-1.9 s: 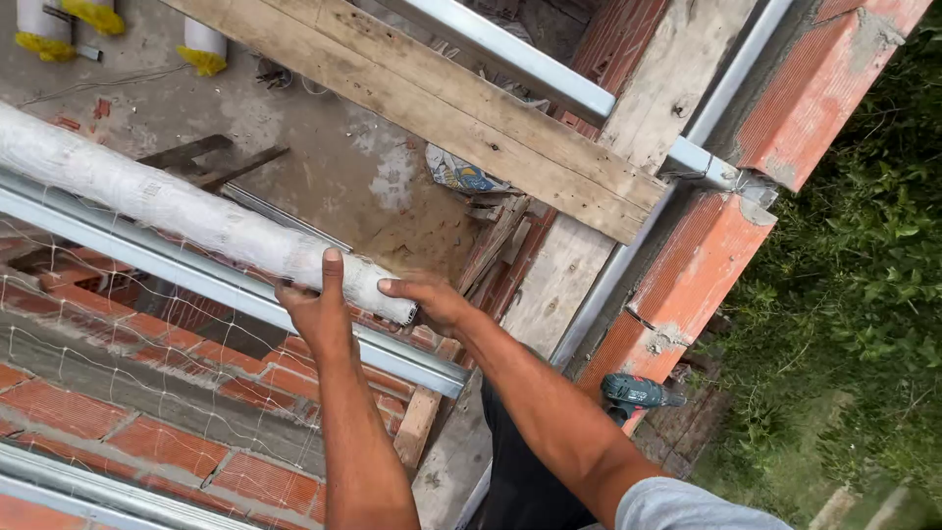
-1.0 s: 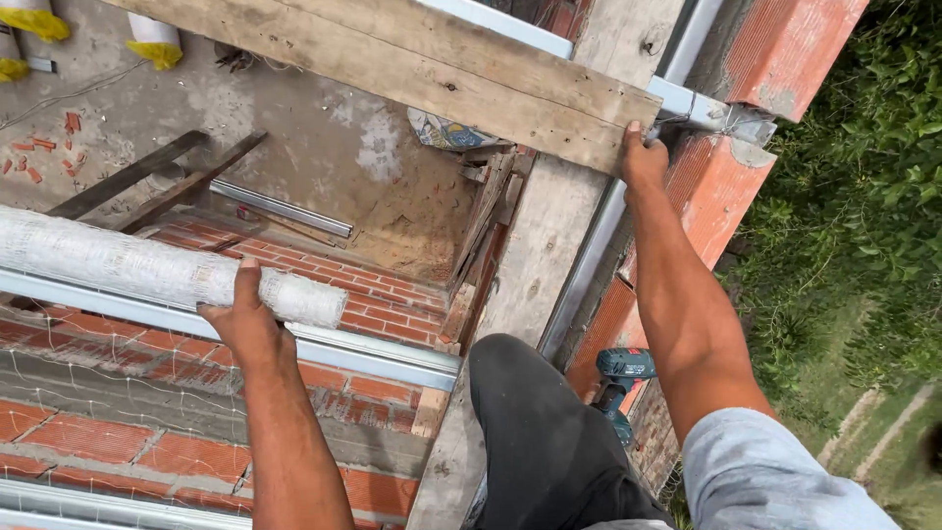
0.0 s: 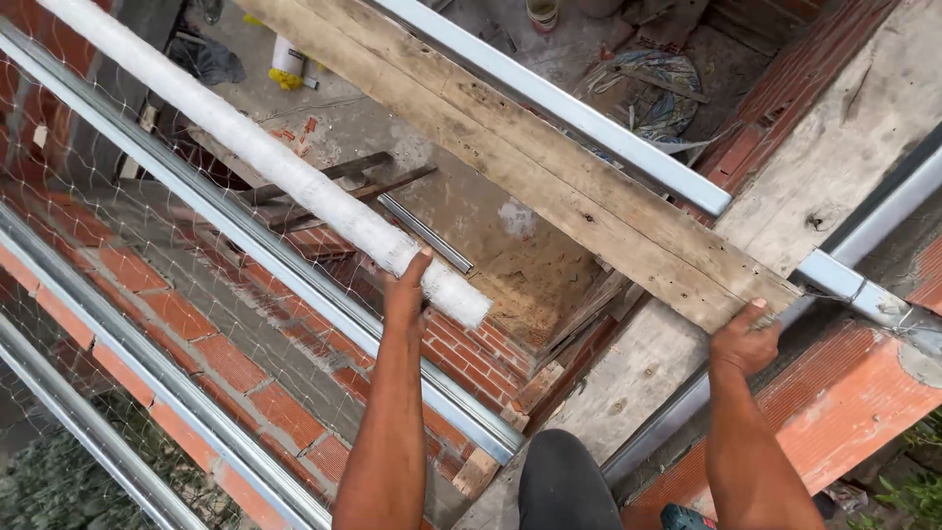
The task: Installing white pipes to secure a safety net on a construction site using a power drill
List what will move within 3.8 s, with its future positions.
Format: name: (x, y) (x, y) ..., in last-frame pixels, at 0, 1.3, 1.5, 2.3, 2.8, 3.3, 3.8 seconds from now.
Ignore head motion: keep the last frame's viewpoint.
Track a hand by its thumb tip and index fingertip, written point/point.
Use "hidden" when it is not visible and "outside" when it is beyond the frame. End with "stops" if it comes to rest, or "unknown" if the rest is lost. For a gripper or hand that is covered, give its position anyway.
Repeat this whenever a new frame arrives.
roll of white netting: (272, 159) (396, 133) (415, 126) (492, 75) (519, 80) (530, 89) (505, 79)
left hand: (427, 252)/(402, 248) (508, 221)/(471, 194) (516, 188)/(485, 169) (553, 146)/(551, 103) (549, 191)/(545, 141) (499, 306)/(490, 281) (446, 457)/(430, 433)
right hand: (766, 300)/(766, 319) (545, 204)/(541, 222) (519, 224)/(559, 196) (571, 150)/(596, 110) (587, 120)/(605, 111) (588, 124)/(604, 111) (582, 133)/(628, 106)

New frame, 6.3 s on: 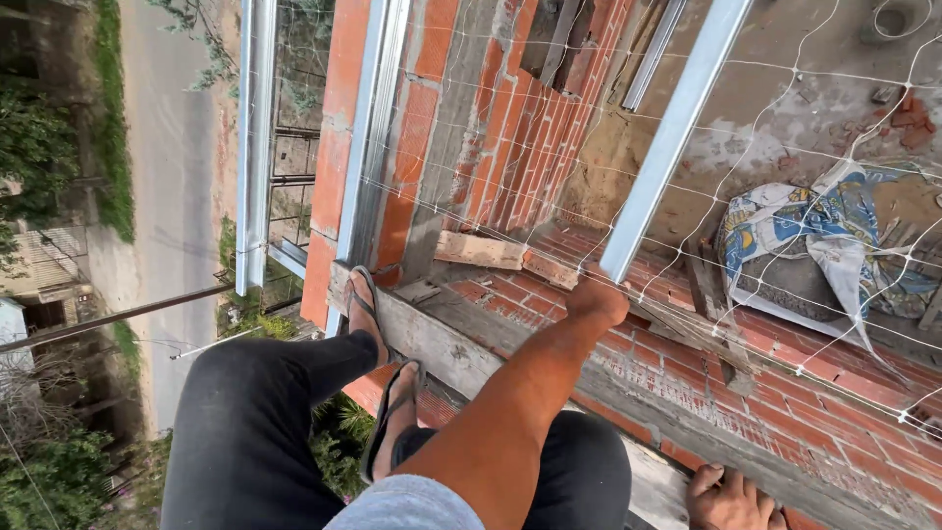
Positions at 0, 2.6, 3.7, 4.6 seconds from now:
left hand: (621, 298)/(598, 280) (466, 324)/(466, 320) (566, 427)/(569, 425) (571, 430)/(575, 426)
right hand: (723, 469)/(726, 481) (736, 429)/(750, 441) (525, 470)/(527, 468) (544, 456)/(560, 451)

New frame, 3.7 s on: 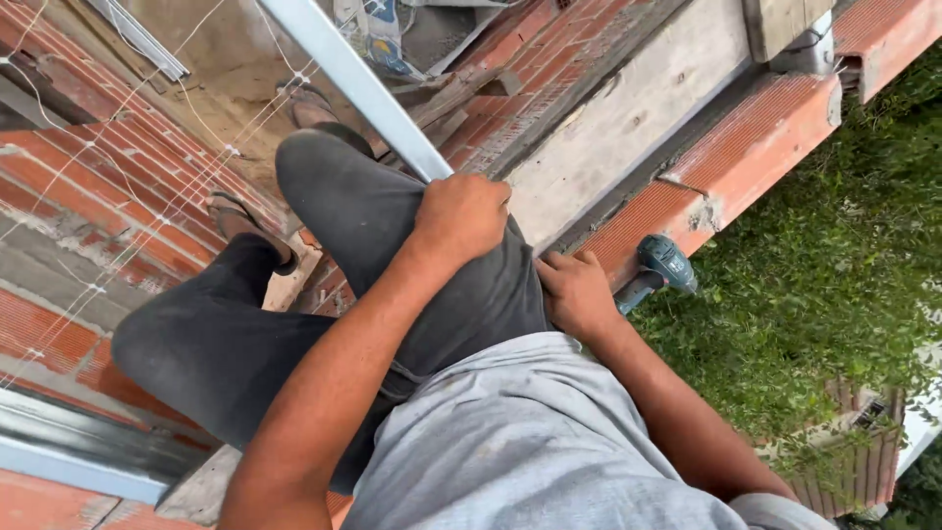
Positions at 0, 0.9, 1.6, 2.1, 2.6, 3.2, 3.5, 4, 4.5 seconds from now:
left hand: (504, 204)/(502, 204) (510, 196)/(506, 195) (509, 206)/(504, 208) (506, 205)/(503, 216) (516, 265)/(527, 244) (389, 252)/(385, 228) (348, 246)/(341, 233) (314, 160)/(306, 148) (286, 146)/(273, 129)
right hand: (539, 280)/(538, 277) (529, 254)/(527, 234) (544, 256)/(542, 245) (554, 271)/(543, 259) (519, 248)/(522, 239) (360, 45)/(345, 16) (363, 47)/(363, 38) (362, 54)/(361, 44) (371, 53)/(371, 47)

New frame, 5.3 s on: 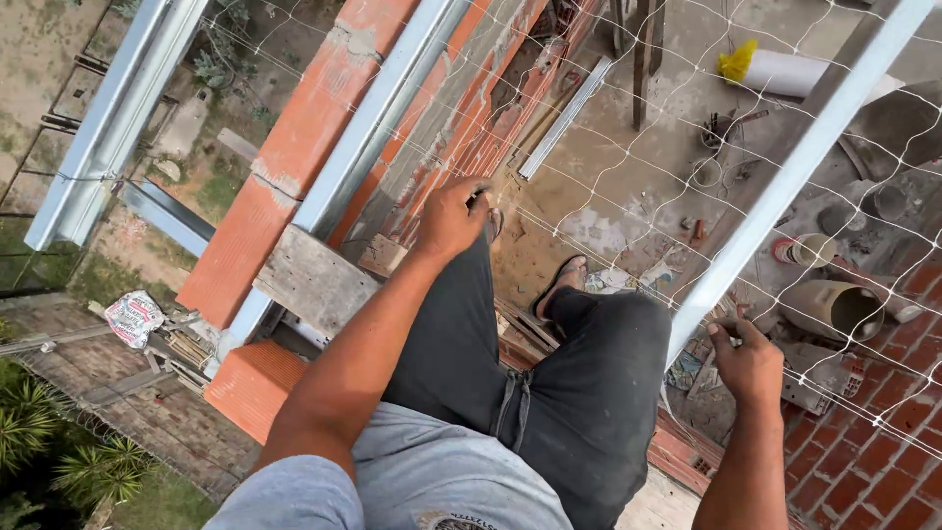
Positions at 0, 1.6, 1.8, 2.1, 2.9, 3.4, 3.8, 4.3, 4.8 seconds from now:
teal cordless drill: outside outside outside outside (923, 505) (940, 459) (934, 448) (827, 391) (798, 349)
right hand: (713, 331)/(717, 329) outside outside outside outside (670, 529)/outside (675, 519)/(687, 526) (703, 426)/(715, 441) (731, 392)/(738, 415)

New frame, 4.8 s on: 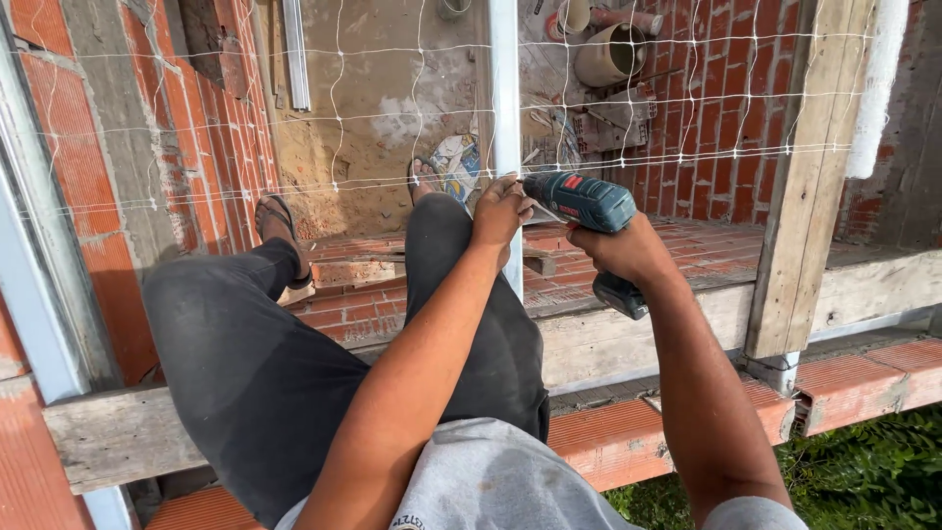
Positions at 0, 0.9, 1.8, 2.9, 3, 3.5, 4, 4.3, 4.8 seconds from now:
teal cordless drill: (586, 211) (591, 204) (583, 209) (585, 202) (585, 200) (586, 203) (586, 203) (588, 196) (584, 183)
left hand: (521, 195)/(516, 175) (490, 164)/(473, 162) (499, 168)/(490, 149) (517, 181)/(512, 185) (515, 181)/(512, 186) (513, 184)/(510, 190) (514, 185)/(512, 190) (515, 185)/(514, 187) (501, 172)/(499, 172)

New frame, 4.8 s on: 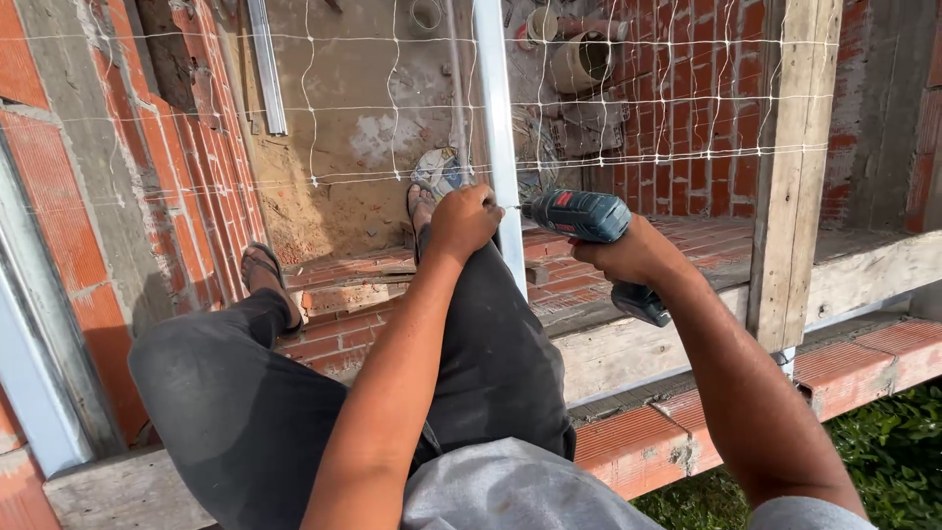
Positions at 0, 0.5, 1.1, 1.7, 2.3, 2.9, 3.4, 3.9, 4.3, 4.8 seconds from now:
left hand: (497, 205)/(495, 204) (508, 165)/(482, 175) (506, 151)/(476, 170) (506, 153)/(469, 169) (506, 155)/(470, 169) (500, 141)/(465, 174) (508, 160)/(469, 168) (509, 159)/(472, 169) (505, 157)/(471, 169) (501, 157)/(469, 169)
right hand: (569, 252)/(591, 262) (574, 247)/(584, 255) (583, 252)/(575, 223) (585, 246)/(573, 218) (582, 245)/(573, 218) (583, 248)/(578, 224) (589, 249)/(584, 225) (597, 249)/(594, 226) (601, 251)/(600, 227) (606, 252)/(606, 228)

